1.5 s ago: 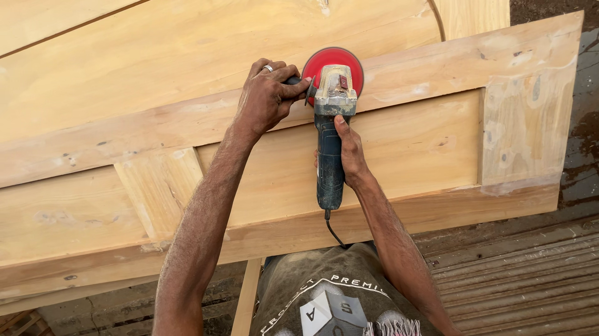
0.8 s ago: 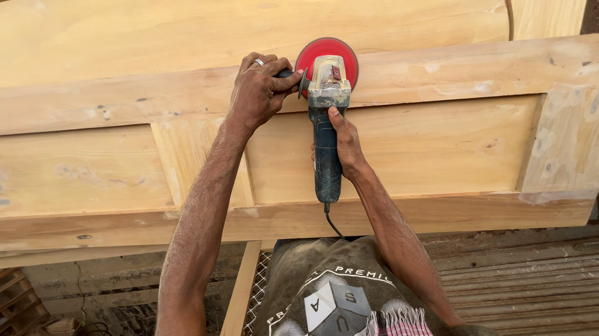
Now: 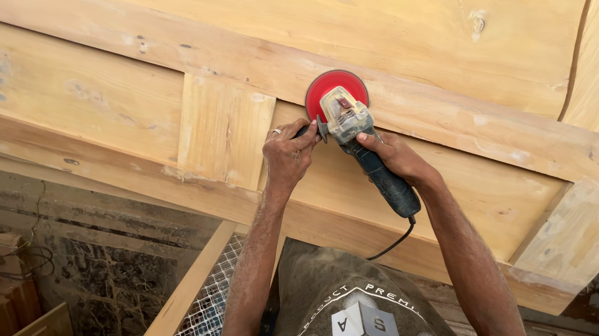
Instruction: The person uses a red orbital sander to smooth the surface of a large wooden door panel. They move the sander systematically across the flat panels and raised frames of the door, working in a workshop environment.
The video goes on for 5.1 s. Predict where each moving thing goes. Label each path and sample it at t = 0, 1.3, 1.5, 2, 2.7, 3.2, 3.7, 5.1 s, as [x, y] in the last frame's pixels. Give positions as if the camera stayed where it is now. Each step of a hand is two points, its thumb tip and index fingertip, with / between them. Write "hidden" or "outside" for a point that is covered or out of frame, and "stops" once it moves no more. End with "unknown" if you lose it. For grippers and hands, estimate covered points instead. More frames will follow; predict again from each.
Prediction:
electric sander with red disc: [355, 131] [519, 170] [541, 178] outside outside outside [586, 232] [585, 191]
left hand: [318, 138]/[318, 123] [478, 177]/[489, 162] [498, 184]/[513, 170] [566, 199]/[594, 188] outside outside [570, 210]/[585, 205] [581, 168]/[595, 164]
right hand: [360, 134]/[362, 156] [529, 178]/[505, 189] [549, 186]/[524, 198] outside/[571, 222] outside outside/[571, 214] outside/[546, 235] [597, 206]/[546, 199]

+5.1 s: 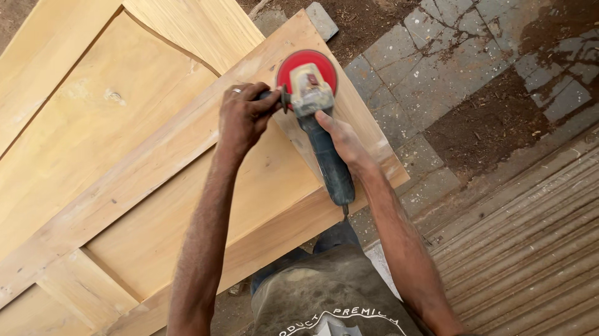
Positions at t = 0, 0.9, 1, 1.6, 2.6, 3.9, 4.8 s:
electric sander with red disc: [314, 110] [365, 180] [374, 190] [347, 114] [334, 151] [357, 218] [347, 185]
left hand: [282, 107]/[285, 96] [327, 187]/[338, 167] [334, 199]/[347, 179] [312, 107]/[320, 94] [303, 162]/[302, 149] [323, 229]/[331, 212] [313, 181]/[327, 167]
right hand: [324, 115]/[315, 134] [376, 186]/[366, 198] [385, 200]/[371, 209] [357, 120]/[338, 134] [344, 152]/[348, 173] [367, 229]/[357, 223] [355, 196]/[340, 202]

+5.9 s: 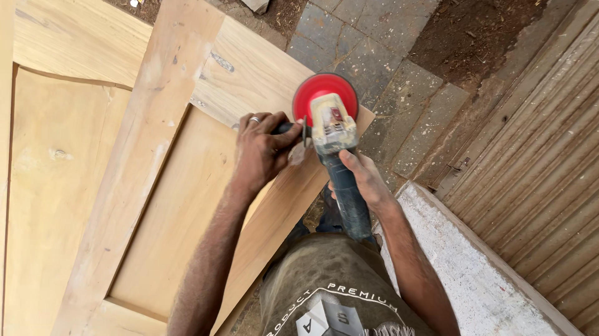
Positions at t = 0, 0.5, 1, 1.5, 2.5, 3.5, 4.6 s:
electric sander with red disc: [335, 140] [350, 144] [359, 159] [308, 166] [327, 158] [241, 88] [166, 183]
left hand: [295, 137]/[303, 127] [314, 148]/[323, 130] [323, 160]/[330, 141] [273, 167]/[279, 156] [290, 148]/[304, 136] [205, 77]/[206, 60] [150, 199]/[138, 191]
right hand: [346, 152]/[333, 167] [368, 157]/[353, 171] [372, 166]/[354, 174] [319, 175]/[312, 182] [336, 172]/[316, 178] [250, 92]/[243, 122] [169, 186]/[194, 195]

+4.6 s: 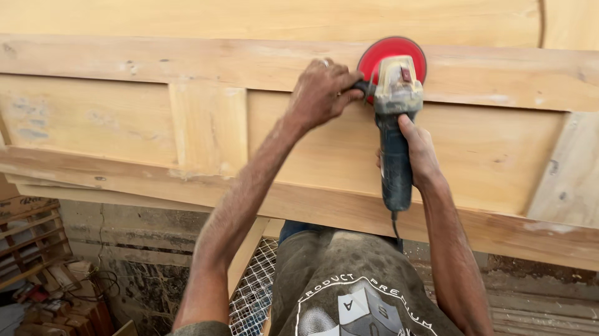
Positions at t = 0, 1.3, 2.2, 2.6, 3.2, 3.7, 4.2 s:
electric sander with red disc: [397, 106] [413, 194] [372, 163] [261, 189] [150, 166] [182, 161] [177, 162]
left hand: [362, 95]/[360, 76] [384, 197]/[379, 182] [341, 167]/[333, 148] [224, 203]/[210, 187] [145, 182]/[136, 173] [167, 177]/[160, 167] [157, 171]/[152, 162]
right hand: [406, 117]/[387, 135] [427, 205]/[422, 211] [382, 174]/[375, 188] [281, 196]/[288, 200] [150, 170]/[174, 172] [189, 166]/[207, 166] [190, 171]/[205, 181]

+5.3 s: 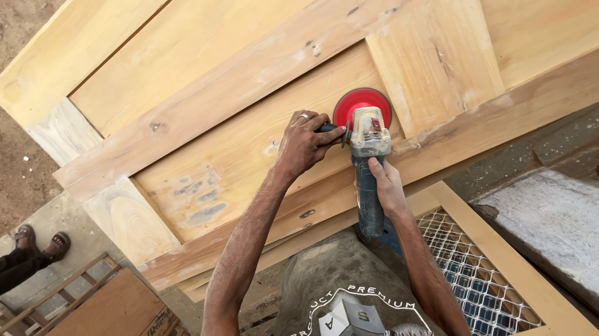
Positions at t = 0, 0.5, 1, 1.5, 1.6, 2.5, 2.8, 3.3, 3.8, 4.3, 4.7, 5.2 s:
electric sander with red disc: [370, 147] [300, 166] [236, 194] [191, 200] [191, 195] [197, 176] [200, 167] [198, 203] [189, 221] [209, 209] [237, 198] [199, 220]
left hand: [334, 142]/[343, 130] [270, 177]/[266, 166] [224, 219]/[211, 214] [194, 227]/[181, 221] [197, 222]/[183, 217] [179, 319]/[177, 331] outside [201, 240]/[183, 234] [200, 259]/[183, 260] [220, 255]/[207, 252] [250, 243]/[229, 240] [216, 252]/[195, 254]
right hand: [371, 158]/[357, 163] [303, 191]/[310, 179] [247, 196]/[264, 188] [194, 201]/[218, 194] [194, 196]/[217, 187] unknown

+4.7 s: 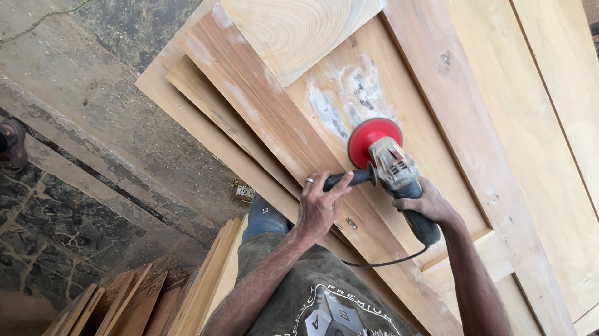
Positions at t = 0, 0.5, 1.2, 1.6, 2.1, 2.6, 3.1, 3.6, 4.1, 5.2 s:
electric sander with red disc: [398, 175] [359, 130] [369, 161] [387, 154] [369, 119] [407, 168] [410, 122] [422, 148] [425, 164] [353, 129]
left hand: [345, 192]/[349, 173] [315, 151]/[312, 130] [327, 181]/[326, 162] [343, 164]/[346, 147] [321, 136]/[319, 117] [361, 174]/[366, 157] [361, 134]/[362, 115] [375, 154]/[381, 136] [380, 179]/[384, 161] [310, 154]/[310, 132]
right hand: [395, 203]/[397, 190] [369, 142]/[364, 151] [379, 170]/[374, 177] [397, 163]/[382, 169] [377, 128]/[369, 139] [417, 174]/[402, 180] [421, 132]/[403, 145] [435, 155]/[415, 163] [437, 174]/[421, 181] [362, 141]/[360, 141]

